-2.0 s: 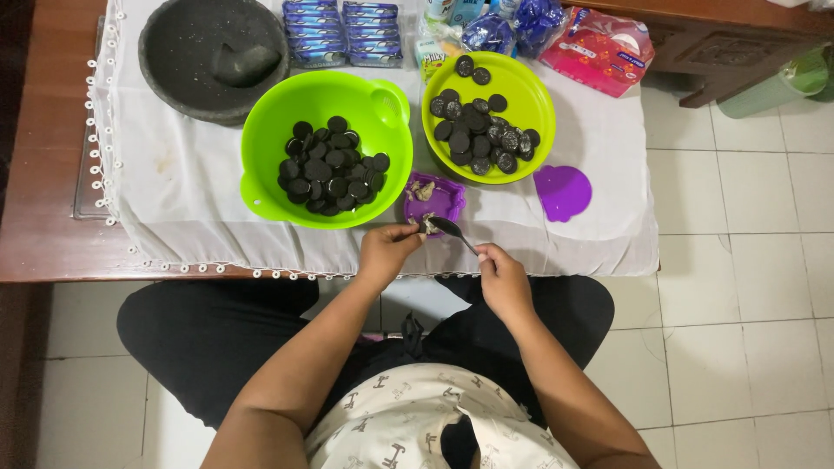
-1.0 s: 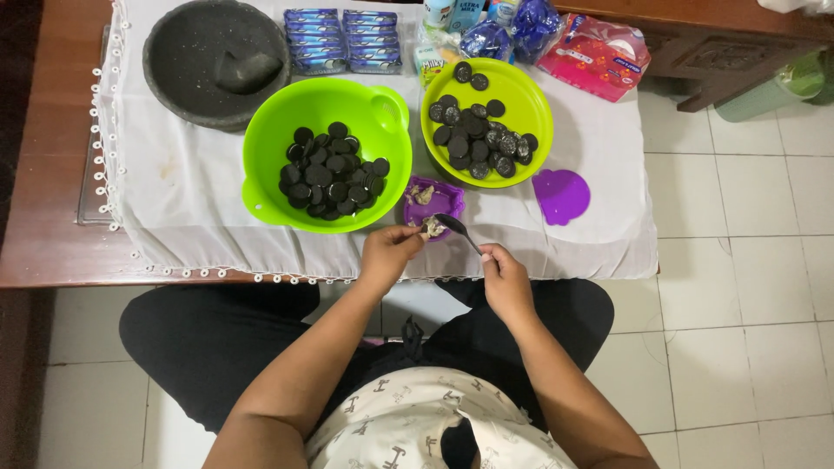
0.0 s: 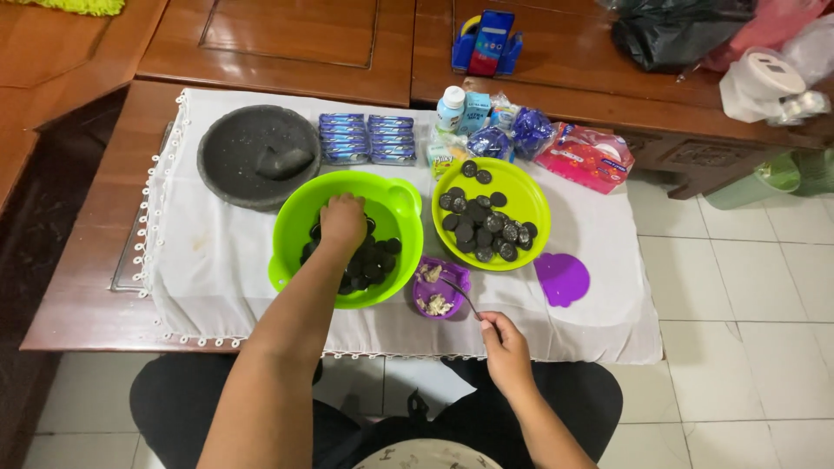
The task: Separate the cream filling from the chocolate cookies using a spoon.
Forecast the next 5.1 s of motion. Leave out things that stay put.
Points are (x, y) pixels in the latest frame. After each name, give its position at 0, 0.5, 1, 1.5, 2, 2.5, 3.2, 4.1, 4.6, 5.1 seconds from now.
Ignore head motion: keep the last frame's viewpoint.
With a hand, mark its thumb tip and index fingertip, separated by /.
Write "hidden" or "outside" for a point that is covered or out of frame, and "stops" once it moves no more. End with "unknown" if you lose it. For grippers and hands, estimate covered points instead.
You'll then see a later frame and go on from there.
metal spoon: (465, 297) (437, 251) (413, 274) (460, 258) (519, 243) (501, 255) (436, 291) (451, 317) (449, 316) (456, 312)
chocolate cookie half with cream: hidden (399, 255) (411, 282) (428, 272) (475, 264) (470, 271) (409, 264) (431, 299) stops
plain chocolate cookie half: hidden hidden hidden (413, 276) (442, 252) hidden hidden hidden hidden hidden
left hand: (354, 215)/(361, 204) (392, 254)/(392, 249) (413, 278)/(410, 274) (420, 277)/(419, 266) (448, 259)/(439, 241) (465, 292)/(462, 255) (412, 275)/(399, 252) (433, 308)/(424, 289) (438, 310)/(430, 292) (441, 317)/(435, 295)
right hand: (485, 324)/(476, 317) (429, 281)/(430, 271) (414, 290)/(416, 282) (440, 276)/(439, 270) (488, 267)/(491, 267) (478, 273)/(487, 291) (452, 314)/(440, 310) (463, 343)/(454, 340) (461, 338)/(451, 335) (466, 327)/(458, 325)

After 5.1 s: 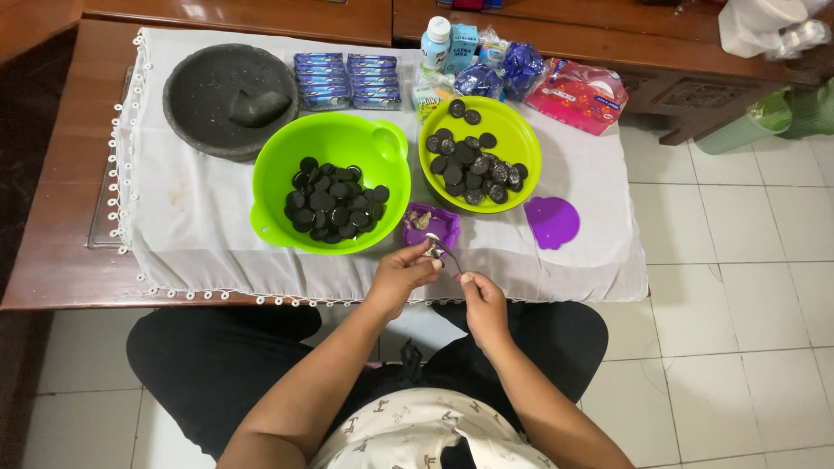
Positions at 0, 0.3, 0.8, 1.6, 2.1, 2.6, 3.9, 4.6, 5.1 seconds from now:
metal spoon: (453, 259) (458, 253) (444, 264) (461, 257) (457, 254) (470, 246) (476, 234) (437, 207) (463, 199)
chocolate cookie half with cream: (433, 248) (429, 250) (430, 249) (414, 256) (413, 253) (422, 244) hidden hidden hidden
left hand: (439, 264)/(431, 243) (435, 261)/(428, 251) (438, 254)/(432, 247) (422, 265)/(415, 249) (417, 261)/(411, 249) (416, 243)/(421, 240) (384, 194)/(374, 179) (424, 224)/(418, 206) (427, 234)/(427, 221)
right hand: (464, 273)/(456, 272) (469, 272)/(463, 284) (464, 286)/(459, 295) (481, 270)/(477, 263) (480, 272)/(475, 267) (486, 269)/(477, 266) (487, 258)/(479, 253) (428, 234)/(433, 217) (453, 223)/(451, 219)

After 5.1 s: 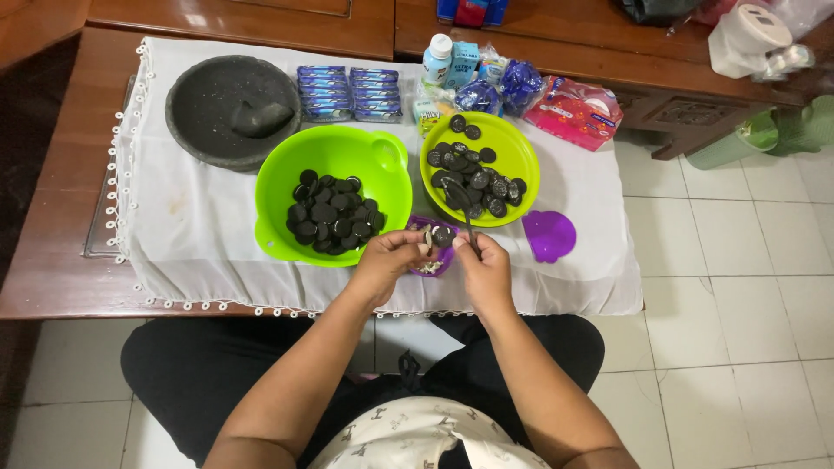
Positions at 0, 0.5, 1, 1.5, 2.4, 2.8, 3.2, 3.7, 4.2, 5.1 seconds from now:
metal spoon: (467, 215) (478, 214) (443, 231) (438, 246) (454, 245) (448, 247) (474, 231) (520, 221) (437, 251) (455, 253)
chocolate cookie half with cream: (427, 236) (421, 241) (388, 215) (393, 214) (388, 212) (396, 215) (407, 203) (483, 142) (410, 222) (431, 236)
plain chocolate cookie half: (442, 236) (450, 236) (415, 236) (409, 235) (412, 233) (419, 236) (439, 226) hidden hidden hidden
left hand: (430, 249)/(431, 237) (420, 250)/(424, 235) (373, 218)/(400, 207) (382, 218)/(397, 208) (379, 216)/(395, 207) (383, 219)/(404, 212) (393, 204)/(416, 198) (486, 143)/(489, 143) (412, 235)/(401, 212) (434, 244)/(426, 229)
right hand: (457, 239)/(454, 235) (459, 241)/(459, 241) (455, 244)/(449, 239) (457, 261)/(454, 256) (473, 264)/(469, 262) (468, 264)/(465, 261) (491, 253)/(486, 249) (536, 255)/(531, 250) (457, 273)/(450, 271) (468, 279)/(461, 279)

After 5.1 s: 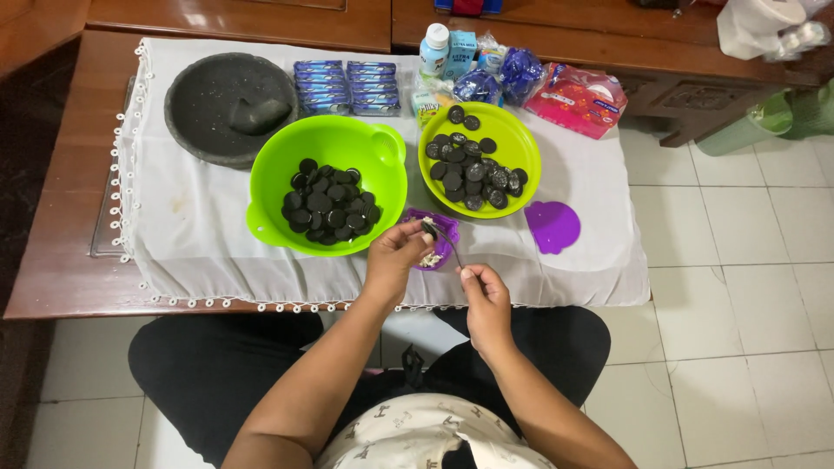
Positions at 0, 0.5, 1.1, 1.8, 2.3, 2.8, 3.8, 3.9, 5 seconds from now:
metal spoon: (452, 246) (454, 250) (459, 271) (462, 258) (489, 236) (490, 229) (503, 227) (509, 229) (439, 237)
chocolate cookie half with cream: (429, 229) (439, 247) (428, 246) (414, 252) (449, 202) (464, 214) (463, 174) hidden hidden
left hand: (431, 237)/(424, 223) (444, 256)/(439, 245) (433, 254)/(426, 244) (420, 261)/(415, 249) (448, 201)/(449, 196) (464, 214)/(463, 209) (468, 185)/(461, 165) (437, 175)/(434, 154) (424, 245)/(423, 233)
right hand: (466, 272)/(459, 271) (468, 267)/(461, 279) (480, 285)/(473, 291) (480, 279)/(473, 276) (497, 265)/(488, 261) (497, 257)/(490, 247) (507, 258)/(499, 247) (510, 259)/(502, 249) (427, 264)/(436, 242)

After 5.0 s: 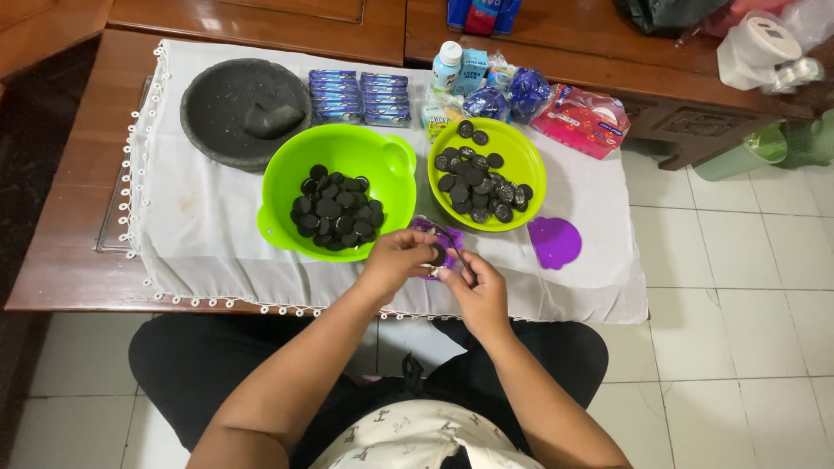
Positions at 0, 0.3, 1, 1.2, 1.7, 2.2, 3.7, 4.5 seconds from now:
metal spoon: (451, 245) (452, 250) (449, 251) (460, 242) (484, 226) (470, 246) (462, 257) (453, 272)
chocolate cookie half with cream: (435, 254) (439, 259) (433, 261) (433, 265) (444, 273) hidden (432, 234) (431, 254)
plain chocolate cookie half: hidden hidden hidden (442, 259) (456, 252) (426, 235) hidden hidden
left hand: (435, 253)/(434, 240) (434, 264)/(436, 250) (439, 269)/(434, 253) (438, 268)/(434, 252) (442, 281)/(444, 258) (426, 254)/(421, 233) (435, 247)/(422, 220) (438, 266)/(423, 244)
right hand: (438, 272)/(447, 250) (436, 269)/(442, 254) (440, 269)/(442, 261) (451, 262)/(452, 257) (466, 253)/(465, 255) (487, 262)/(484, 253) (472, 283)/(463, 275) (464, 300)/(460, 293)

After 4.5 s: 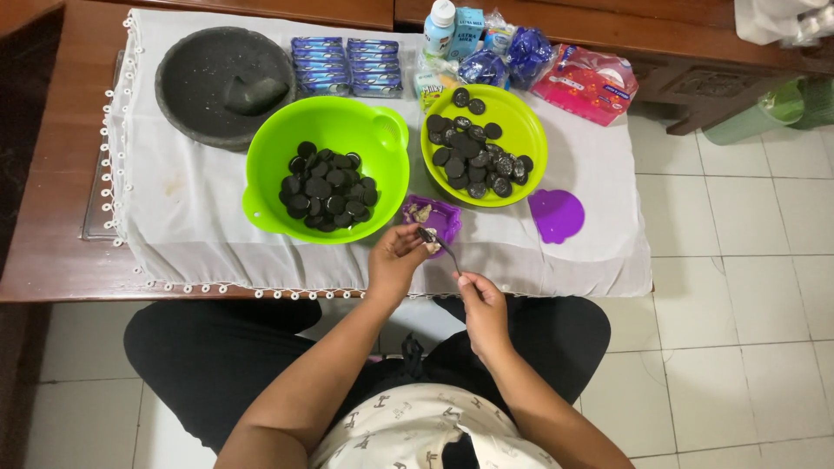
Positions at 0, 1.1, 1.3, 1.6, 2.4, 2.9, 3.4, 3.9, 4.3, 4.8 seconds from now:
metal spoon: (450, 253) (453, 253) (447, 255) (448, 267) (459, 250) (462, 254) (466, 251) (478, 249) (471, 240) (457, 232)
chocolate cookie half with cream: (426, 234) (433, 251) (435, 248) (431, 245) (416, 252) (414, 253) (424, 257) hidden hidden hidden
left hand: (433, 247)/(418, 224) (438, 263)/(428, 250) (444, 258)/(438, 248) (438, 250)/(434, 244) (425, 261)/(418, 245) (427, 253)/(418, 250) (428, 265)/(422, 255) (480, 164)/(470, 135) (369, 191)/(365, 189) (380, 189)/(378, 174)
right hand: (461, 281)/(457, 273) (465, 269)/(455, 275) (462, 273)/(453, 278) (466, 282)/(458, 289) (480, 268)/(475, 260) (483, 269)/(478, 265) (486, 268)/(480, 266) (493, 274)/(482, 271) (486, 262)/(475, 259) (463, 256)/(459, 249)

